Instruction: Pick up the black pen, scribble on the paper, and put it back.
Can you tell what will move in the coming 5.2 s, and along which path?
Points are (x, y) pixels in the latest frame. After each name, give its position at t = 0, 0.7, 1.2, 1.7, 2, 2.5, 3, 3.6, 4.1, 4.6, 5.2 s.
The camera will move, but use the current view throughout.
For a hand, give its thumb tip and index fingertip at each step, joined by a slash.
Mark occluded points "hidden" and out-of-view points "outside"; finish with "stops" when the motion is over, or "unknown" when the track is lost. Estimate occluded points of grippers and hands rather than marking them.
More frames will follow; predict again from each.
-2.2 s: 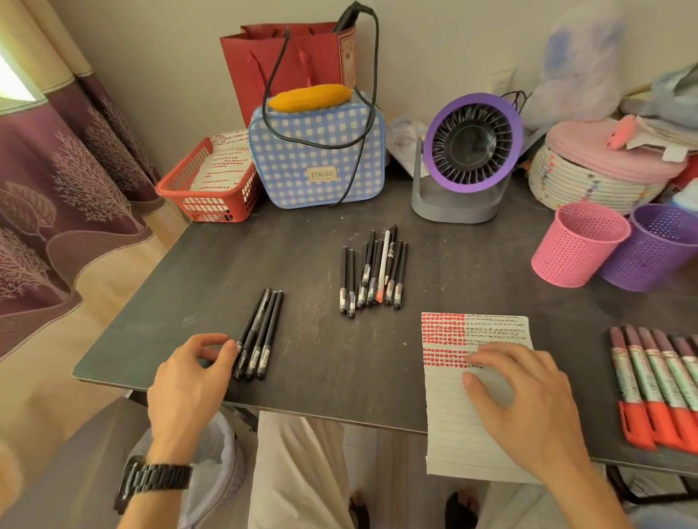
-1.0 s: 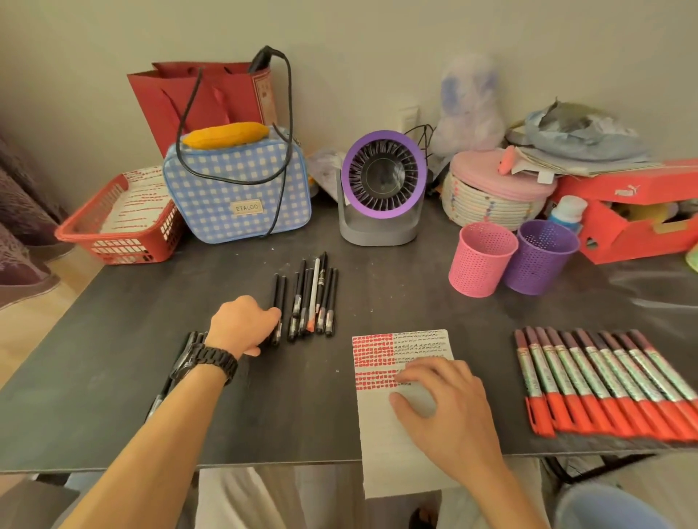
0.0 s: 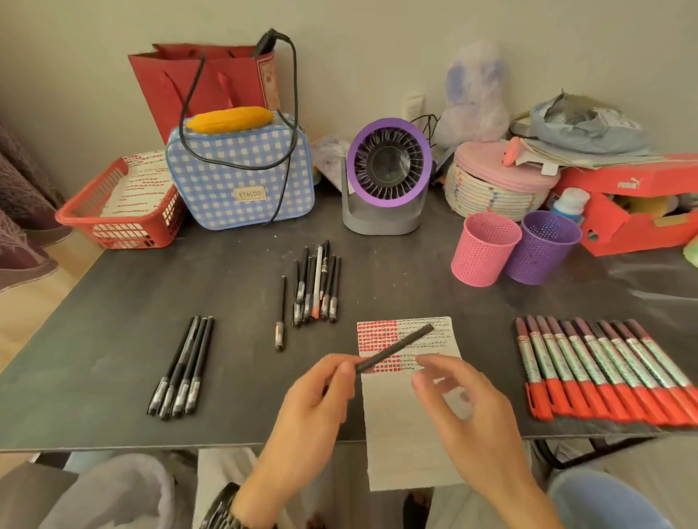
black pen: (384, 353) (446, 443) (466, 432) (489, 348) (468, 346) (466, 349) (464, 348) (467, 348) (482, 346) (479, 358) (472, 363)
left hand: (342, 359)/(364, 361) (435, 447)/(372, 481) (445, 439)/(382, 464) (419, 389)/(388, 353) (422, 400)/(387, 355) (418, 396)/(386, 351) (412, 391)/(386, 350) (412, 390)/(386, 350) (410, 388)/(386, 353) (382, 359)/(390, 347) (390, 367)/(390, 352)
right hand: (416, 376)/(410, 362) (452, 426)/(423, 432) (446, 413)/(427, 434) (452, 323)/(452, 337) (431, 325)/(435, 347) (435, 341)/(445, 362) (432, 341)/(443, 363) (435, 343)/(447, 363) (446, 327)/(458, 359) (459, 345)/(449, 348) (454, 354)/(445, 353)

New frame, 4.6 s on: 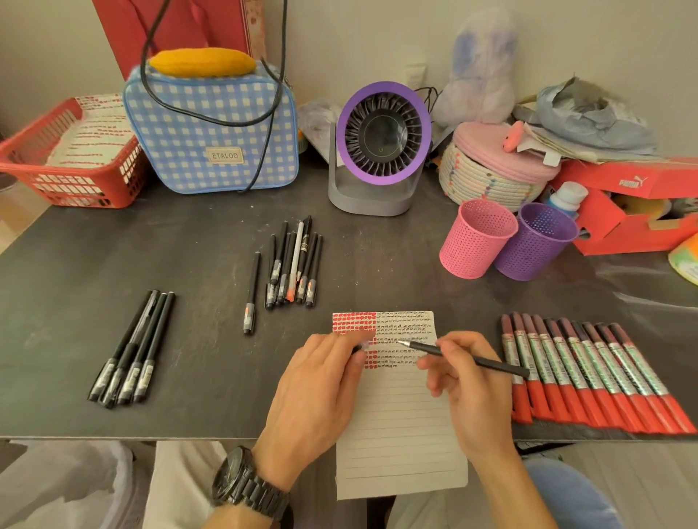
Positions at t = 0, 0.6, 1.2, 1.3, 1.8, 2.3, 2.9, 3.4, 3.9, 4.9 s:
black pen: (465, 358) (458, 364) (438, 367) (435, 367) (422, 369) (421, 372) (185, 285) (105, 337) (111, 347) (111, 347)
left hand: (361, 352)/(369, 339) (368, 361)/(370, 345) (371, 364)/(377, 347) (375, 367)/(379, 349) (372, 371)/(380, 352) (374, 374)/(381, 356) (182, 330)/(182, 313) (83, 362)/(92, 352) (86, 363)/(98, 351) (265, 307)/(246, 290)
right hand: (444, 343)/(434, 345) (439, 352)/(429, 350) (423, 358)/(417, 357) (418, 361)/(413, 360) (397, 363)/(393, 362) (394, 373)/(390, 368) (364, 384)/(367, 372) (366, 383)/(373, 365) (367, 375)/(374, 357) (408, 391)/(410, 357)

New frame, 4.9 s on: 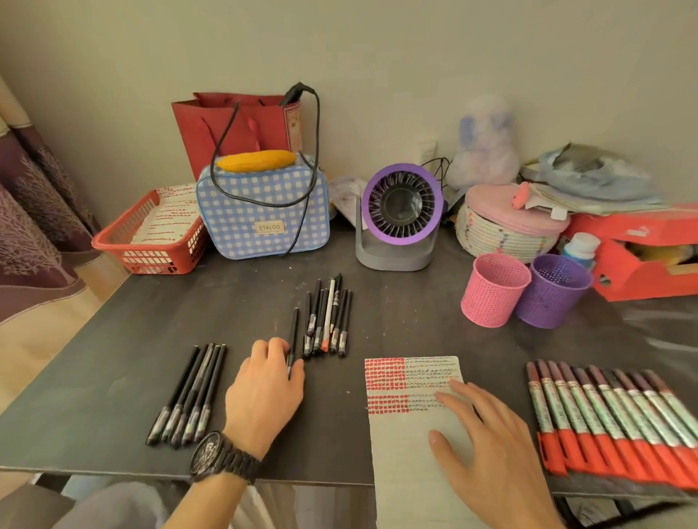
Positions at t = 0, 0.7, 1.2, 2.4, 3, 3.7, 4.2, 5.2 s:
black pen: (292, 340) (365, 386) (453, 467) (521, 430) (477, 401) (483, 399) stops
left hand: (303, 357)/(287, 342) (328, 403)/(347, 416) (419, 471)/(430, 513) (448, 458)/(409, 440) (431, 452)/(396, 398) (428, 440)/(393, 404) (427, 439)/(391, 402) (428, 438)/(395, 395)
right hand: (437, 437)/(438, 405) (430, 434)/(433, 402) (447, 455)/(427, 463) (508, 403)/(495, 424) (438, 379)/(455, 411) (453, 389)/(463, 414) stops

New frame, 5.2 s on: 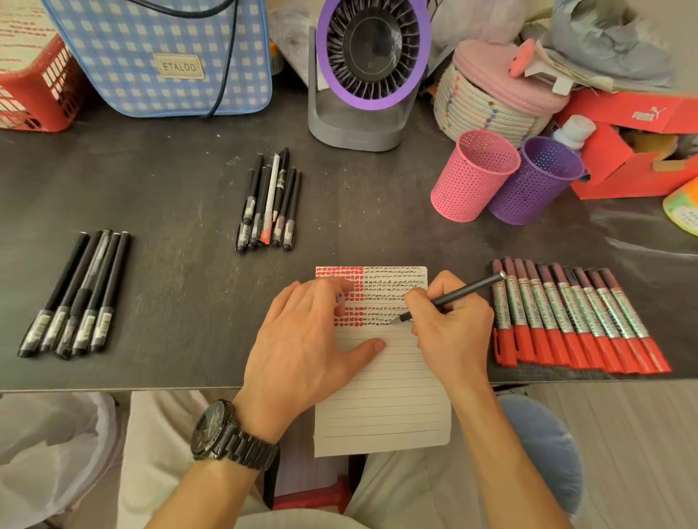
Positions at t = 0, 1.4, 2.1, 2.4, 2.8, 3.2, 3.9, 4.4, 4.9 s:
black pen: (449, 298) (445, 298) (403, 313) (398, 313) (401, 309) (239, 259) (28, 281) (35, 294) (35, 294)
left hand: (384, 338)/(349, 294) (342, 310)/(347, 286) (357, 320)/(363, 287) (359, 324)/(369, 296) (360, 319)/(370, 289) (210, 288)/(213, 268) (8, 306)/(14, 304) (8, 306)/(21, 300) (209, 242)/(213, 228)
right hand: (415, 293)/(427, 314) (446, 293)/(426, 283) (399, 309)/(396, 308) (389, 310)/(388, 306) (391, 303)/(389, 303) (361, 326)/(360, 310) (366, 320)/(364, 295) (364, 319)/(363, 296) (359, 325)/(363, 301)

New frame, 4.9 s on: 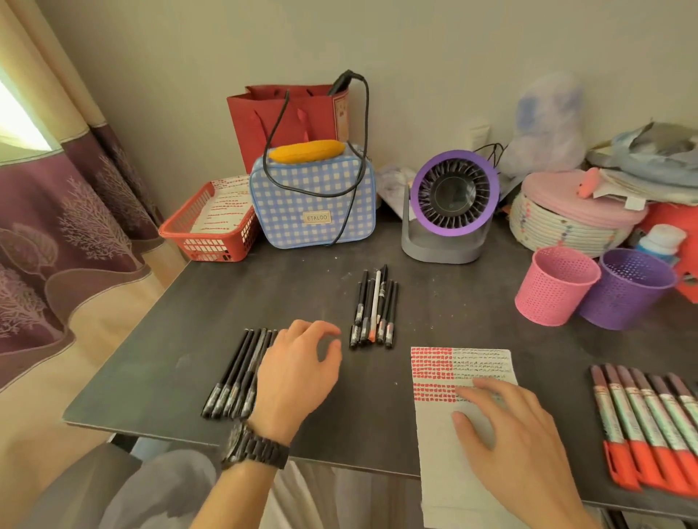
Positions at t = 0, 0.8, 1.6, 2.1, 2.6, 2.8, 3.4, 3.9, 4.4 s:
black pen: (358, 316) (356, 309) (336, 300) (429, 395) (484, 451) (502, 461) (541, 457) (564, 401) (538, 396)
left hand: (335, 340)/(337, 329) (355, 304)/(342, 316) (334, 298)/(349, 309) (426, 415)/(442, 405) (458, 462)/(425, 485) (475, 468)/(423, 501) (513, 475)/(452, 484) (481, 430)/(452, 375) (481, 441)/(447, 382)
right hand: (456, 422)/(457, 398) (491, 429)/(490, 400) (493, 428)/(492, 400) (489, 422)/(494, 396) (512, 452)/(486, 441) (486, 445)/(460, 458) (532, 440)/(500, 448) (535, 377)/(523, 384) (499, 378)/(511, 410)

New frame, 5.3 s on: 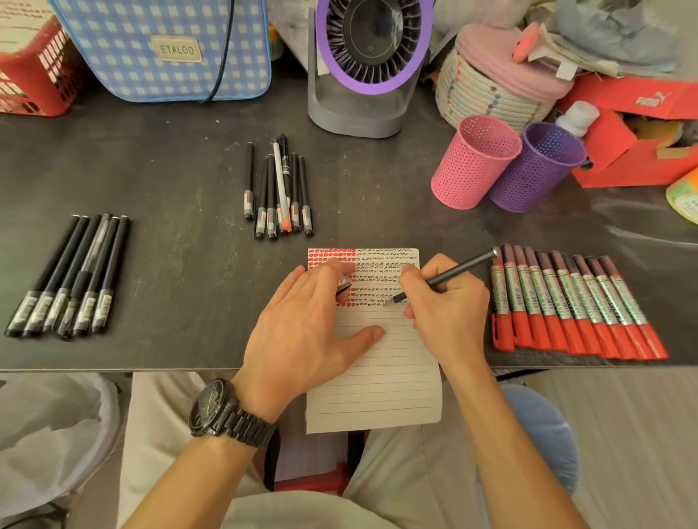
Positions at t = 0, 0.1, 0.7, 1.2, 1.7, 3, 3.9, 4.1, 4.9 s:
black pen: (442, 277) (442, 278) (444, 278) (464, 280) (443, 289) (402, 303) (13, 202) outside (32, 254)
left hand: (383, 327)/(351, 270) (383, 328)/(350, 270) (383, 328)/(351, 268) (344, 286)/(347, 271) (321, 269)/(335, 262) (350, 314)/(358, 284) outside outside (55, 277)/(47, 255)
right hand: (407, 265)/(413, 292) (409, 265)/(415, 292) (411, 268)/(418, 294) (442, 264)/(423, 257) (428, 282)/(416, 280) (382, 305)/(380, 298) (348, 302)/(362, 279) stops

